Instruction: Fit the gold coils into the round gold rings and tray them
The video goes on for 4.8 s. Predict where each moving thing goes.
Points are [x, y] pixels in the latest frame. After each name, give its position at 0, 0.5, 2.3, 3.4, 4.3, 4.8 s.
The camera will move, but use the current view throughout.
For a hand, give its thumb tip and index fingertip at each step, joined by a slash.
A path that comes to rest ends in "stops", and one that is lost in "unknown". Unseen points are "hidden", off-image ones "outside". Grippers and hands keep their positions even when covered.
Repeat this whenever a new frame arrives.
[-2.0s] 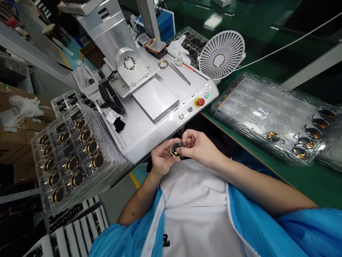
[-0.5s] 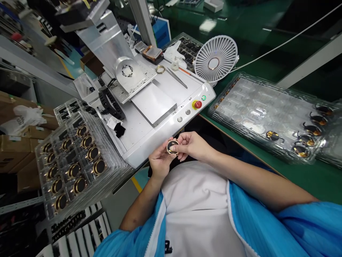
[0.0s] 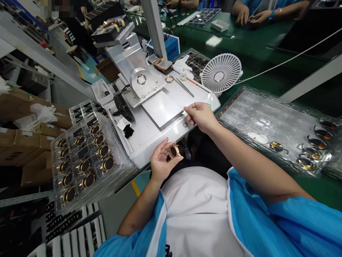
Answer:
round gold ring: [108, 26] [108, 26] [108, 26] outside [208, 124] [209, 124]
round gold ring: [95, 129] [95, 129] [93, 133] [74, 103] [120, 32] [120, 32]
left hand: [182, 158]/[168, 138] [183, 156]/[173, 139] [100, 139]/[101, 130] [82, 112]/[84, 116] [158, 112]/[153, 63] [176, 163]/[192, 157]
right hand: [181, 109]/[188, 113] [173, 152]/[184, 152] [217, 141]/[219, 139] [117, 1]/outside [204, 126]/[207, 107] [206, 126]/[208, 109]

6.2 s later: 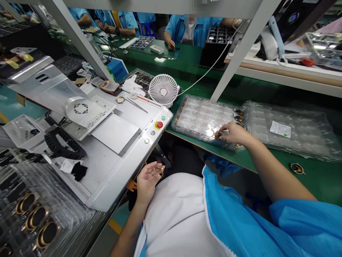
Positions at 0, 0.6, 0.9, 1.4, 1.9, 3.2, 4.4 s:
round gold ring: [159, 171] [162, 179] [152, 184] [147, 187] [139, 189] [152, 180] [151, 179]
black disc with gold coil: [219, 134] [164, 159] [144, 170] [140, 168] [120, 169] [136, 172] [143, 182]
left hand: [161, 174]/[156, 163] [158, 192]/[165, 158] [152, 197]/[156, 162] [141, 196]/[153, 165] [146, 202]/[134, 165] [164, 189]/[149, 164] [160, 190]/[144, 171]
right hand: [217, 136]/[220, 133] [174, 155]/[169, 159] [160, 167]/[153, 161] [156, 163]/[157, 166] [138, 130]/[143, 126] [150, 164]/[155, 160] [148, 181]/[154, 170]

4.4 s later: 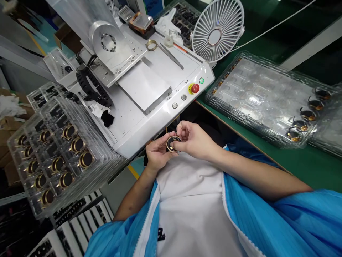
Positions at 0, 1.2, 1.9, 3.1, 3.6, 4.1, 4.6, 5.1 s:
round gold ring: [173, 144] [160, 134] [167, 135] outside stops
round gold ring: [45, 136] [45, 136] [45, 136] [45, 136] [42, 143] [39, 143] outside outside
black disc with gold coil: [174, 144] [160, 134] [167, 135] hidden hidden hidden hidden hidden
left hand: [180, 157]/[167, 135] [161, 140]/[155, 127] [174, 142]/[153, 121] [188, 141]/[188, 130] [59, 148]/[47, 134] [44, 142]/[40, 142] outside/[1, 129] outside
right hand: [171, 145]/[179, 136] [156, 107]/[169, 105] [160, 141]/[174, 138] unknown

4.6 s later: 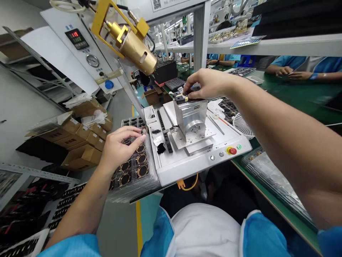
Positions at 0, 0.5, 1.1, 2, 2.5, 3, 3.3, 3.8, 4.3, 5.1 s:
round gold ring: [185, 93] [220, 107] [237, 163] [226, 183] [210, 183] [212, 186] [216, 191] [217, 195] [211, 195] [198, 188]
round gold ring: [142, 131] [185, 93] [188, 96] hidden hidden hidden hidden hidden hidden hidden
black disc with gold coil: outside outside outside outside outside outside [320, 181] [225, 175] [223, 179] [200, 166]
left hand: [143, 137]/[142, 139] [188, 93]/[187, 98] [195, 112]/[192, 95] [224, 186]/[222, 173] [211, 184]/[208, 175] [214, 190]/[211, 180] [220, 199]/[218, 182] [218, 212]/[220, 178] [210, 202]/[217, 180] [199, 194]/[197, 169]
right hand: [185, 99]/[184, 93] [217, 112]/[220, 105] [233, 164]/[235, 146] [219, 197]/[222, 169] outside outside [314, 179]/[320, 168] [225, 175]/[218, 168] [223, 181]/[219, 184] [214, 142]/[221, 136]

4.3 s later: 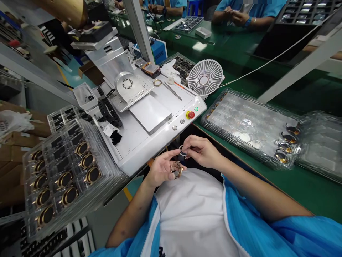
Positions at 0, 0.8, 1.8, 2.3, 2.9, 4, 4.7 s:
round gold ring: [175, 169] [163, 167] [178, 166] [165, 159] [171, 161] [172, 160] [162, 155]
black disc with gold coil: [183, 150] [153, 149] [171, 149] [171, 157] [169, 162] [173, 158] [161, 160]
left hand: [174, 178]/[179, 151] [164, 174]/[160, 148] [183, 175]/[180, 152] [167, 168]/[163, 151] [175, 171]/[167, 153] [176, 170]/[167, 154] [168, 162]/[159, 146]
right hand: [184, 150]/[182, 154] [170, 113]/[176, 105] [173, 151]/[175, 145] [176, 155]/[182, 152] [169, 164]/[178, 156] [165, 164]/[178, 160] [166, 111]/[174, 113]

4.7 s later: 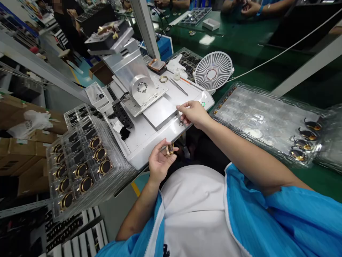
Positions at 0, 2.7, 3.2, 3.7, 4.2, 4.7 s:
round gold ring: [107, 32] [107, 32] [107, 32] [111, 40] [151, 52] [213, 105]
round gold ring: [57, 148] [58, 154] [41, 146] [4, 143] [109, 36] [107, 36]
left hand: [175, 156]/[166, 141] [63, 155]/[63, 147] [55, 140]/[50, 133] [37, 129]/[7, 111] [130, 24]/[109, 10] [120, 44]/[120, 45]

